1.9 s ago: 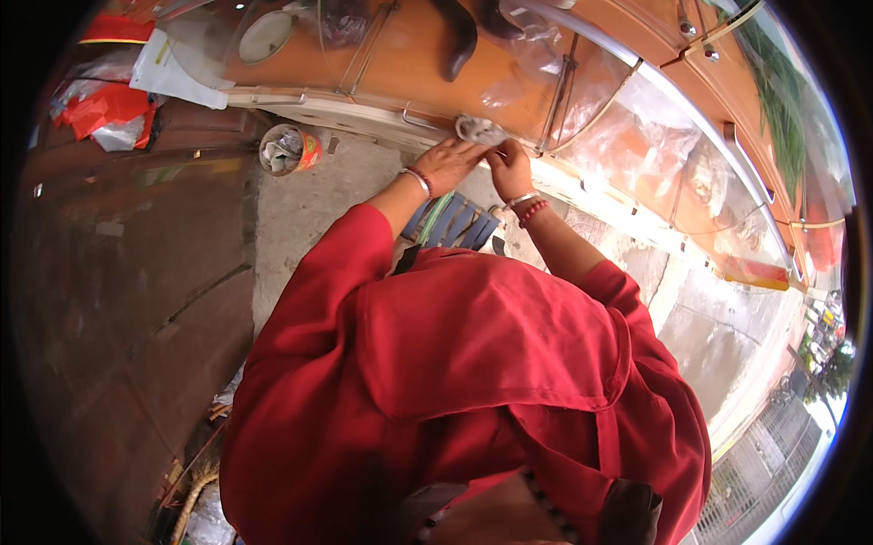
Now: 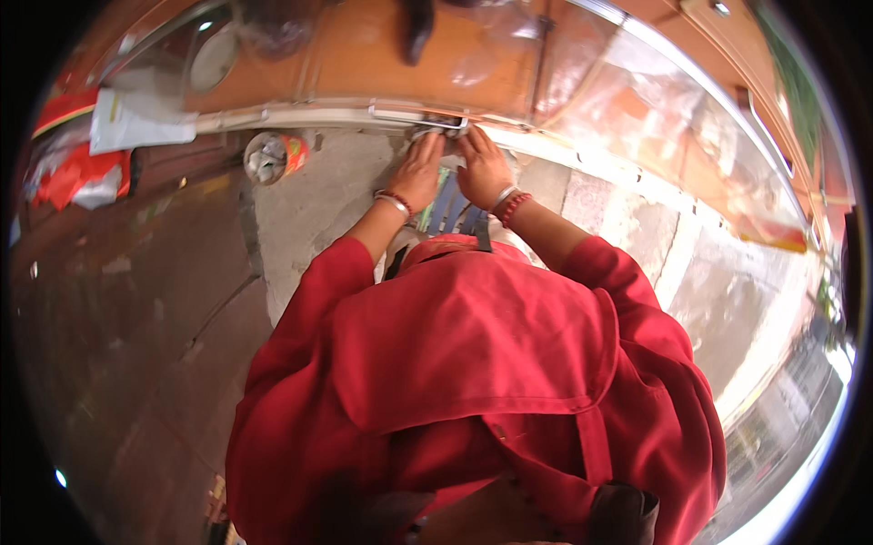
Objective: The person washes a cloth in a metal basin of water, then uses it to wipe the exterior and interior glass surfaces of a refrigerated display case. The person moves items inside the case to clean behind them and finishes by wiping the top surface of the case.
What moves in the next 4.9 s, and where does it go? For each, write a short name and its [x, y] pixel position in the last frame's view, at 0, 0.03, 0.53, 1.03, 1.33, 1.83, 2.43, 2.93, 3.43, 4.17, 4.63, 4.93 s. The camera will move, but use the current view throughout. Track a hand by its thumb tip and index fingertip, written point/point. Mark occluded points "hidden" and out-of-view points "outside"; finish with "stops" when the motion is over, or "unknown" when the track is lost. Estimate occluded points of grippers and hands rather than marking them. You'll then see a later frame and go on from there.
grey cleaning cloth: [445, 134] [440, 132] [342, 115] [323, 112] [324, 107] [333, 106] [298, 115] [243, 120] [213, 175] [204, 309] [184, 357] [152, 364]
brown mesh curtain panel: [191, 409] [191, 409] [191, 409] [191, 409] [191, 409] [191, 409] [191, 409] [191, 409] [191, 409] [191, 409] [164, 467] [158, 460]
brown mesh curtain panel: [123, 293] [123, 293] [123, 293] [123, 293] [123, 293] [123, 293] [123, 293] [123, 293] [123, 293] [123, 293] [77, 308] [72, 289]
left hand: [436, 169]/[441, 138] [434, 168]/[441, 138] [344, 147]/[342, 117] [330, 141]/[328, 119] [332, 133]/[330, 114] [335, 139]/[337, 113] [302, 137]/[295, 111] [252, 143]/[245, 118] [218, 174]/[221, 168] [191, 316]/[198, 307] [174, 360]/[175, 360] [148, 367]/[147, 369]
right hand: [460, 163]/[457, 136] [461, 168]/[458, 137] [372, 149]/[361, 120] [347, 146]/[342, 112] [344, 143]/[338, 111] [348, 134]/[348, 112] [304, 142]/[297, 114] [252, 153]/[248, 126] [226, 193]/[219, 177] [161, 314]/[160, 317] [156, 382]/[149, 389] [132, 371]/[121, 373]

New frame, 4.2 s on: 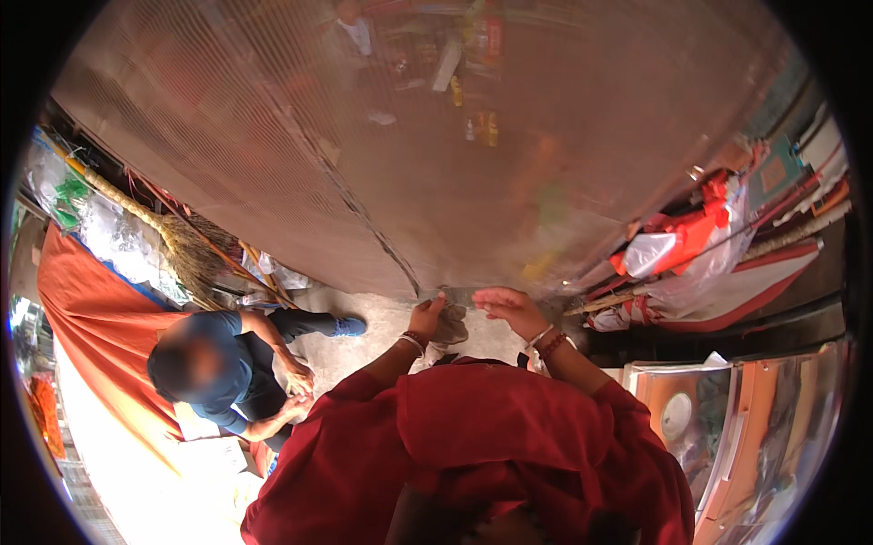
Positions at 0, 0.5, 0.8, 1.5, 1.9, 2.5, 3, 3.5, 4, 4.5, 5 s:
grey cleaning cloth: [450, 323] [392, 273] [386, 203] [289, 157] [315, 158] [328, 179] [319, 177] hidden hidden hidden hidden
brown mesh curtain panel: [225, 136] [210, 127] [228, 116] [194, 243] [193, 200] hidden hidden hidden hidden hidden hidden
brown mesh curtain panel: [532, 143] [498, 96] [517, 83] [639, 127] [581, 156] hidden hidden hidden hidden hidden hidden
left hand: [443, 299]/[449, 305] [387, 249]/[383, 244] [381, 189]/[374, 180] [274, 145]/[267, 151] [301, 147]/[298, 150] [319, 167]/[316, 173] [317, 169]/[315, 175] [310, 136]/[308, 140] [312, 114]/[310, 118] stops
right hand: [488, 308]/[478, 295] [378, 236]/[363, 206] [390, 165]/[387, 131] [500, 36]/[508, 18] [487, 66]/[506, 55] [462, 62]/[474, 57] [457, 71]/[468, 69] [414, 92]/[425, 90] [419, 89]/[426, 90] [410, 97]/[417, 97] [404, 91]/[410, 93]

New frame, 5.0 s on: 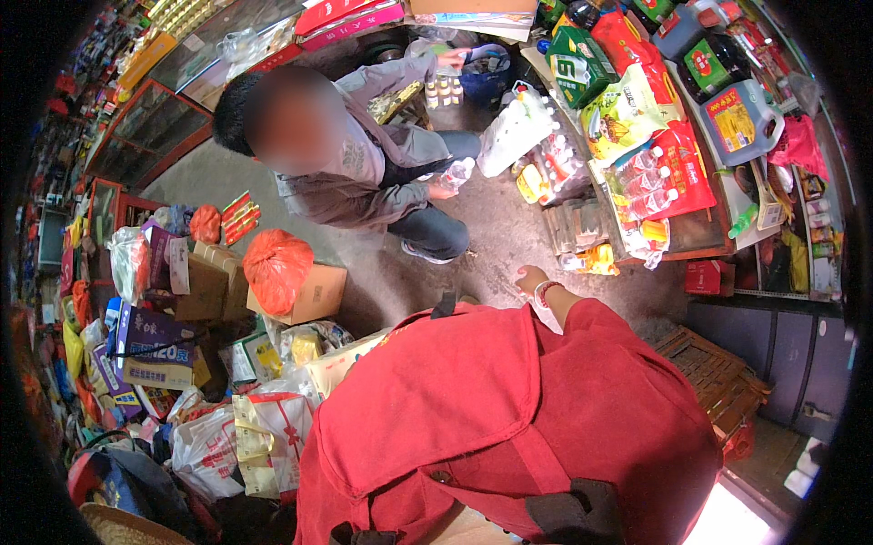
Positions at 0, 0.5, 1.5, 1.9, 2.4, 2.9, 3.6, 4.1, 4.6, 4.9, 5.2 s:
left hand: [372, 360]/[370, 364] [372, 355]/[370, 361] [372, 359]/[371, 368] [369, 364]/[362, 368] [375, 384]/[371, 391] [353, 384]/[350, 387] [357, 391]/[361, 396] [336, 363]/[341, 367] [340, 360]/[345, 364] [348, 366]/[353, 370] [350, 368]/[356, 372]
right hand: [516, 282]/[517, 271] [518, 285]/[519, 275] [513, 276]/[511, 266] [528, 276]/[527, 265] [502, 252]/[498, 242] [407, 250]/[403, 242] [290, 262]/[280, 250] [292, 265]/[281, 256] [288, 250]/[281, 249] [289, 238]/[288, 238] [271, 241]/[267, 240]

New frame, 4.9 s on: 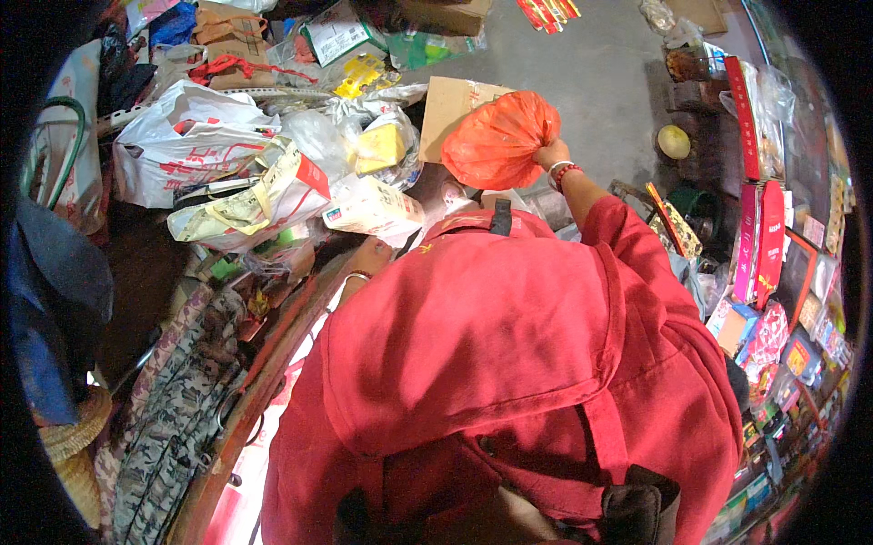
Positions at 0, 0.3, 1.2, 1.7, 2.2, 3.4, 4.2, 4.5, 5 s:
grey cleaning cloth: hidden hidden hidden hidden hidden [507, 237] [515, 70] [525, 73] [525, 116]
full orange plastic bag: [499, 139] [519, 128] hidden outside outside hidden hidden hidden hidden
left hand: [388, 250]/[384, 249] [384, 240]/[379, 241] [451, 209]/[447, 216] [495, 240]/[493, 247] [493, 225]/[491, 230] [502, 234]/[495, 237] [496, 80]/[488, 80] [507, 82]/[502, 77] [510, 123]/[504, 120]
right hand: [540, 149]/[539, 140] [539, 130]/[540, 120] unknown

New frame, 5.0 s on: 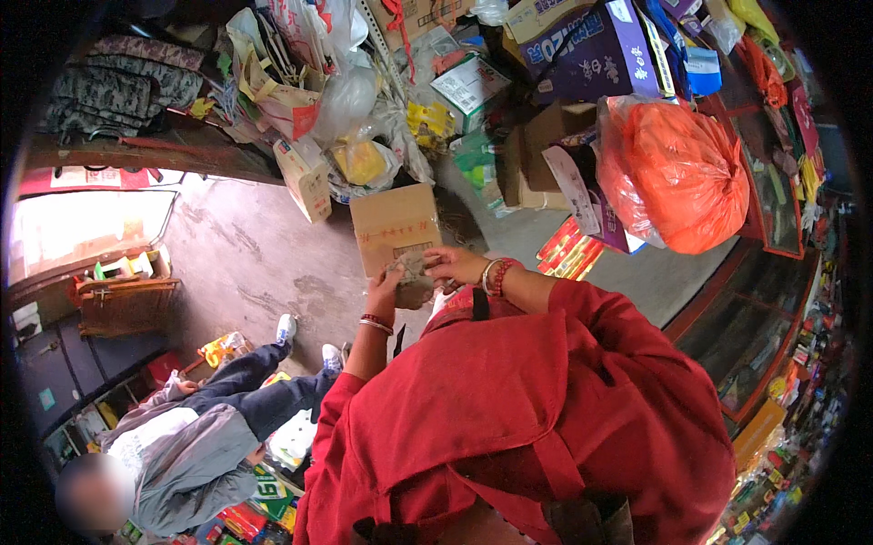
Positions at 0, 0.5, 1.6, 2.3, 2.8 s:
grey cleaning cloth: [413, 277] [375, 242] [363, 183] stops
grey printed paper piece: hidden hidden [444, 35] [457, 44] [464, 84]
left hand: [400, 267]/[404, 261] [366, 230]/[365, 233] [360, 181]/[356, 180] [358, 184]/[354, 181] [360, 176]/[354, 175]
right hand: [430, 274]/[424, 260] [463, 182]/[463, 178] [470, 40]/[467, 24] [481, 57]/[484, 50] [480, 107]/[479, 103]

